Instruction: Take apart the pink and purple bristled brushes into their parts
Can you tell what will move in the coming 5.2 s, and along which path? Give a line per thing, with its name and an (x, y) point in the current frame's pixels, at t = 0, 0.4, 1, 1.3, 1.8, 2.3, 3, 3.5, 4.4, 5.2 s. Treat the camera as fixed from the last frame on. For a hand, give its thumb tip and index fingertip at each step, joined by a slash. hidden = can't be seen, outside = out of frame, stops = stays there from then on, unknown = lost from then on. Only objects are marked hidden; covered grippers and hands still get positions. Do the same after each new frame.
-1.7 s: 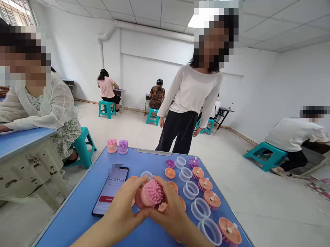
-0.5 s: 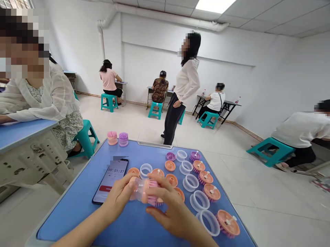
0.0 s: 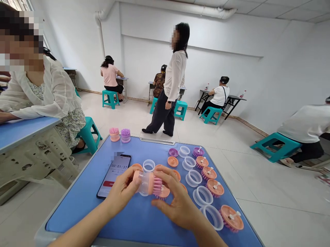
large pink bristled brush head: (156, 186) (158, 187) (177, 207) (156, 231) (158, 220) stops
large clear plastic brush cup: (144, 183) (148, 184) (134, 175) (135, 175) (142, 177) (153, 182) (160, 187) (167, 187) (137, 215) (139, 214)
large peach brush cap: (136, 180) (139, 182) (123, 177) (124, 176) (131, 178) (143, 184) (125, 175) (123, 178) (100, 178) (115, 213)
left hand: (142, 176)/(146, 176) (146, 181)/(147, 179) (125, 163)/(134, 179) (125, 163)/(133, 177) (132, 173)/(141, 170) (146, 194)/(148, 172) (125, 162)/(134, 177) (118, 177)/(132, 171) (97, 180)/(104, 169) (118, 226)/(116, 208)
right hand: (152, 201)/(152, 173) (154, 196)/(151, 177) (179, 214)/(176, 198) (159, 243)/(158, 236) (165, 234)/(165, 223) (149, 188)/(148, 170) (170, 191)/(154, 182) (167, 194)/(166, 176) (132, 235)/(132, 203) (172, 225)/(168, 207)

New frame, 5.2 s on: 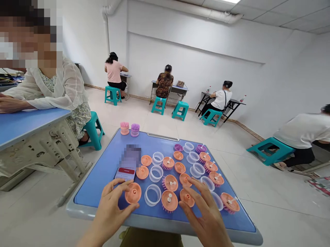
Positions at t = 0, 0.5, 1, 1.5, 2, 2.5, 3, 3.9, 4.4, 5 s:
purple bristled brush head: (135, 128) (135, 128) (135, 128) (138, 124) (162, 145) (177, 151) (170, 155) (169, 157) stops
small clear plastic brush cup: (135, 132) (135, 132) (135, 132) (142, 136) (153, 142) (168, 150) (162, 153) (162, 156) (161, 156) (151, 151)
purple brush cap: (135, 135) (135, 135) (135, 135) (140, 139) (149, 144) (160, 151) (154, 153) (154, 155) (154, 155) (144, 153)
left hand: (136, 203)/(133, 189) (135, 202)/(131, 199) (132, 134)/(131, 122) (138, 131)/(140, 124) (153, 150)/(174, 145) (165, 157)/(168, 142) (159, 153)/(158, 147) (159, 153)/(157, 153) (159, 154)/(157, 155) (149, 140)/(149, 154)
right hand: (184, 201)/(181, 187) (200, 204)/(197, 195) (199, 189)/(194, 180) (206, 184)/(202, 178) (163, 161)/(168, 141) (172, 154)/(172, 146) (165, 159)/(165, 149) (166, 158)/(164, 147) (163, 162)/(162, 151) (166, 164)/(163, 150)

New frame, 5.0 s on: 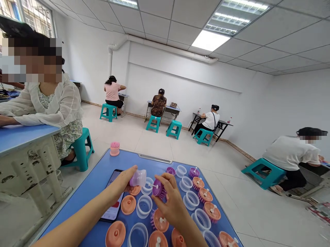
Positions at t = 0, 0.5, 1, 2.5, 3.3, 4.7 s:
purple bristled brush head: (159, 188) (165, 168) (160, 172) hidden (158, 175) (158, 175)
small clear plastic brush cup: (140, 178) (134, 163) (126, 158) (147, 178) (151, 165) (149, 170)
purple brush cap: (132, 180) (126, 170) (116, 165) (130, 179) (118, 162) (134, 165)
left hand: (139, 165)/(138, 181) (137, 167)/(137, 161) (129, 161)/(131, 155) (141, 176)/(143, 177) (133, 161)/(129, 154) (134, 168)/(134, 159)
right hand: (156, 194)/(153, 177) (161, 169)/(164, 163) (156, 173)/(159, 166) (146, 187)/(145, 171) (149, 169)/(151, 155) (184, 180)/(180, 175)

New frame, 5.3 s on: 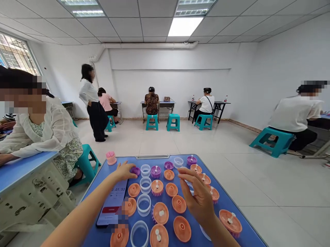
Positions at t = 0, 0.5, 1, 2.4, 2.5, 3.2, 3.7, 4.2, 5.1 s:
small pink bristled brush head: (110, 156) (110, 156) (111, 156) (151, 172) (150, 173) (145, 177) (146, 177) (147, 171) (156, 157)
small clear plastic brush cup: (111, 161) (111, 161) hidden (147, 173) (145, 174) (140, 176) (141, 172) (139, 165) (133, 161)
small peach brush cap: (112, 163) (112, 163) hidden (141, 174) (139, 174) (137, 175) (135, 176) (135, 170) (131, 166)
left hand: (136, 177)/(136, 168) (113, 159)/(99, 152) (115, 158)/(108, 153) (140, 180)/(142, 167) (138, 178)/(140, 167) (130, 167)/(133, 176) (131, 166)/(133, 179) (128, 163)/(137, 167) (115, 160)/(125, 163)
right hand: (183, 181)/(177, 178) (183, 180)/(180, 174) (184, 183)/(180, 176) (146, 169)/(145, 165) (143, 173)/(143, 169) (139, 185)/(138, 172) (142, 184)/(139, 169) (144, 175)/(150, 171) (152, 157)/(153, 154)

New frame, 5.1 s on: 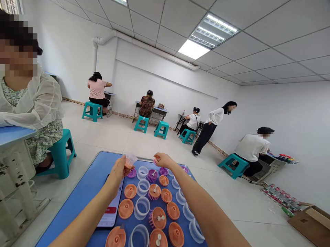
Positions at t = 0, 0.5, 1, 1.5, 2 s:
small pink bristled brush head: (157, 160) (153, 166) hidden hidden hidden
small clear plastic brush cup: (131, 159) (132, 160) (141, 164) (146, 169) (147, 164)
small peach brush cap: (128, 164) (128, 165) (135, 166) (139, 168) (126, 165)
left hand: (125, 155)/(130, 160) (128, 155)/(130, 160) (143, 169)/(138, 159) (144, 175)/(143, 164) (127, 155)/(131, 164)
right hand: (153, 159)/(153, 157) (150, 163)/(152, 161) (149, 153)/(146, 159) (142, 161)/(143, 168) (149, 171)/(140, 156)

